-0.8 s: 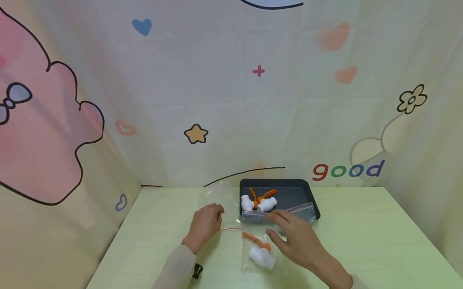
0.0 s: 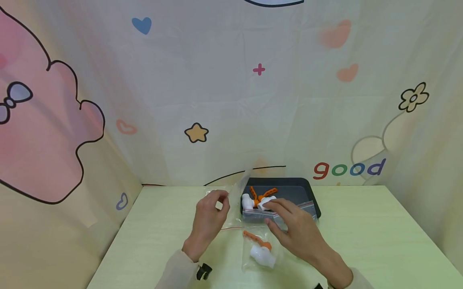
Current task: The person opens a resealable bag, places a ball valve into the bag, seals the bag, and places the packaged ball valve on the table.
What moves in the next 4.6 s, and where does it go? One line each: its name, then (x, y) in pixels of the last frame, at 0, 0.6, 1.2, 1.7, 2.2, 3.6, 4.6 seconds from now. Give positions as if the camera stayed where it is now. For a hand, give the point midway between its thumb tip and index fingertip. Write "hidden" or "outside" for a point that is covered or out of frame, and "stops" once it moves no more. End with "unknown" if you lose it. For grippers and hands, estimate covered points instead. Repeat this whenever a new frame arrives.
clear resealable bag with red zip line: (234, 197) (259, 197) (264, 200) (252, 198) (257, 200) (256, 204) (245, 220)
left hand: (229, 195) (251, 199) (261, 201) (263, 204) (259, 204) (240, 203) (231, 205)
right hand: (263, 210) (261, 207) (262, 205) (264, 206) (269, 204) (275, 209) (281, 195)

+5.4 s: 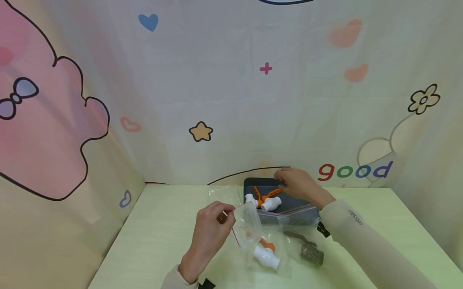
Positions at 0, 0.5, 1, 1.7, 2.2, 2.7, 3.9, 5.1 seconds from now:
clear resealable bag with red zip line: (247, 224) (249, 225) (250, 226) (249, 228) (250, 228) (250, 227) (254, 226) (261, 227)
white ball valve with orange handle: (271, 202) (271, 202) (272, 203) (272, 205) (284, 204) (291, 203) hidden hidden
left hand: (234, 208) (237, 208) (237, 209) (236, 210) (237, 210) (238, 211) (241, 210) (248, 210)
right hand: (275, 182) (273, 186) (274, 192) (281, 192) (283, 185) (287, 181) (288, 182) (265, 204)

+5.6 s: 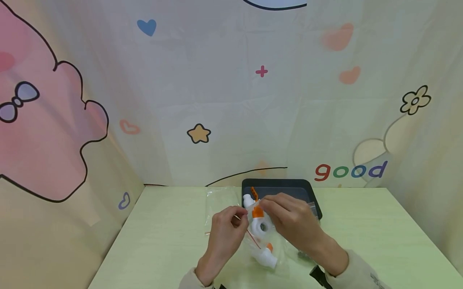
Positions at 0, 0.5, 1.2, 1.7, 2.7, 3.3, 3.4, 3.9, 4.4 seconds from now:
clear resealable bag with red zip line: (259, 227) (259, 228) (256, 232) (255, 232) (250, 227) (254, 230) (258, 232) (267, 230) (270, 236)
white ball valve with orange handle: (260, 222) (258, 226) (255, 238) (254, 240) (245, 233) (251, 235) (256, 239) (270, 235) (266, 243)
left hand: (247, 211) (249, 209) (251, 209) (248, 206) (238, 198) (236, 199) (235, 200) (243, 200) (264, 202)
right hand: (259, 203) (256, 207) (255, 217) (254, 216) (260, 224) (265, 207) (268, 204) (276, 200) (271, 206)

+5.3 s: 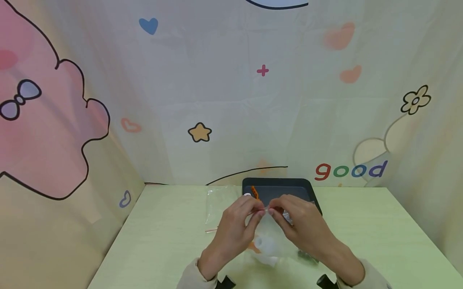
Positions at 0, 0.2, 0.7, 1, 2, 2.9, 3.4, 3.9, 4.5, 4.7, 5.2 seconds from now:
clear resealable bag with red zip line: (267, 235) (267, 235) (266, 236) (265, 235) (269, 233) (270, 231) (271, 231) (270, 230) (272, 229) stops
white ball valve with orange handle: (262, 242) (262, 243) (263, 247) (263, 245) (267, 244) (270, 243) (271, 242) (270, 242) (273, 241) stops
left hand: (265, 209) (264, 209) (260, 211) (260, 210) (257, 212) (254, 211) (253, 215) (252, 214) (250, 214) stops
right hand: (269, 207) (268, 208) (269, 209) (270, 208) (274, 206) (277, 203) (278, 204) (276, 204) (280, 201) (281, 201) (283, 198)

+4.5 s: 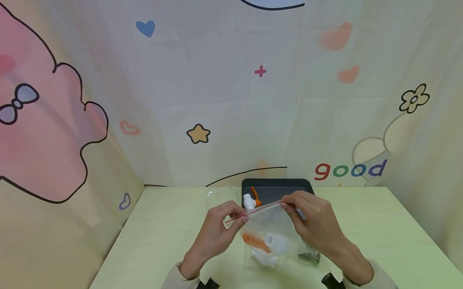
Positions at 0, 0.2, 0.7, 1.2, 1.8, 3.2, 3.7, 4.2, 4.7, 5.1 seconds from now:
clear resealable bag with red zip line: (271, 230) (271, 229) (273, 228) (274, 227) (272, 226) (277, 230) (278, 231) (286, 228) (299, 227) (320, 232)
white ball valve with orange handle: (272, 242) (272, 241) (275, 241) (277, 239) (278, 238) (280, 244) (280, 248) (292, 240) (302, 240) (320, 246)
left hand: (249, 215) (249, 213) (247, 213) (243, 213) (237, 214) (257, 212) (258, 212) (252, 211) (270, 210) (293, 213)
right hand: (278, 202) (280, 201) (282, 199) (284, 198) (286, 198) (283, 202) (285, 201) (301, 199) (327, 198) (351, 203)

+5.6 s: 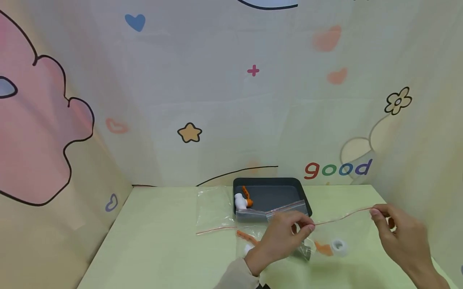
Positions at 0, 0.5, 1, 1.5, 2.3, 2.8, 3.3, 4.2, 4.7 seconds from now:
clear resealable bag with red zip line: (340, 237) (351, 252) (343, 244) (338, 239) (333, 236) stops
white ball valve with orange handle: (336, 248) (348, 264) (341, 260) (341, 255) (339, 250) stops
left hand: (310, 223) (321, 232) (314, 221) (308, 212) (303, 207) (298, 203) (281, 197) (246, 202) (226, 205)
right hand: (363, 208) (373, 219) (357, 209) (347, 200) (340, 198) (338, 194) (320, 188) (280, 196) (262, 206)

